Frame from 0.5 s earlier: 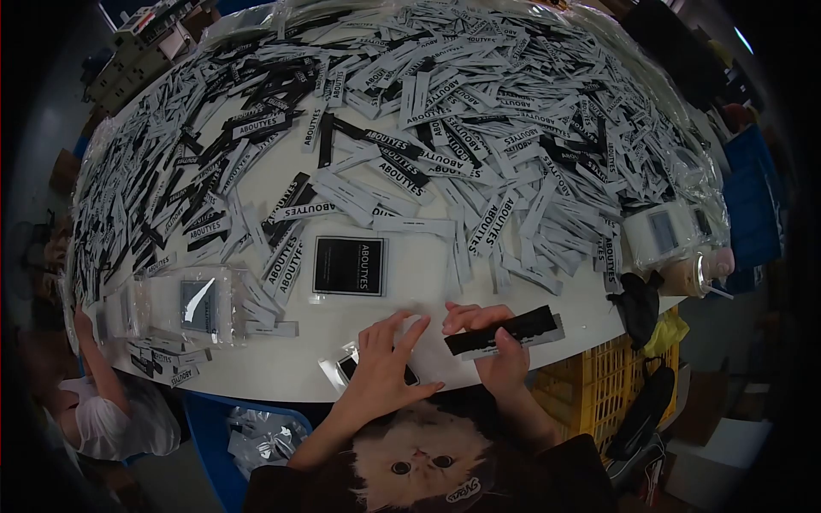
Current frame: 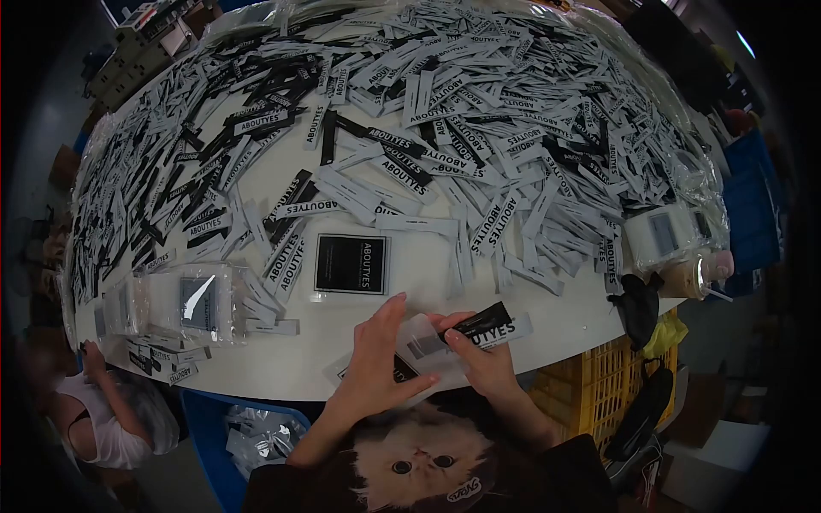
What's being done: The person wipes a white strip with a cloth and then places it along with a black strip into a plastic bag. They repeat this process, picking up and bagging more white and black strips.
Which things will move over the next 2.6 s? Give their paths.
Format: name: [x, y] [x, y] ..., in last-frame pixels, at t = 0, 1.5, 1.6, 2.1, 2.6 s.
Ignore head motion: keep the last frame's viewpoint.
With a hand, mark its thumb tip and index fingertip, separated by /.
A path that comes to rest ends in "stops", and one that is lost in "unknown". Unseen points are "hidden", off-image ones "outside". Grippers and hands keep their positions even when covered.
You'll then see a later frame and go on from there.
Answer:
bunch of black and white strips: [472, 333] [436, 371] [436, 372] [430, 375] [425, 383]
clear plastic bag with black label: [400, 357] [405, 383] [406, 384] [403, 385] [415, 387]
left hand: [435, 368]/[412, 305] [404, 354]/[402, 355] [403, 354]/[401, 355] [401, 356]/[399, 357] [415, 363]/[412, 361]
right hand: [448, 336]/[440, 323] [465, 371]/[438, 362] [463, 372]/[437, 363] [460, 370]/[434, 362] [438, 379]/[428, 375]

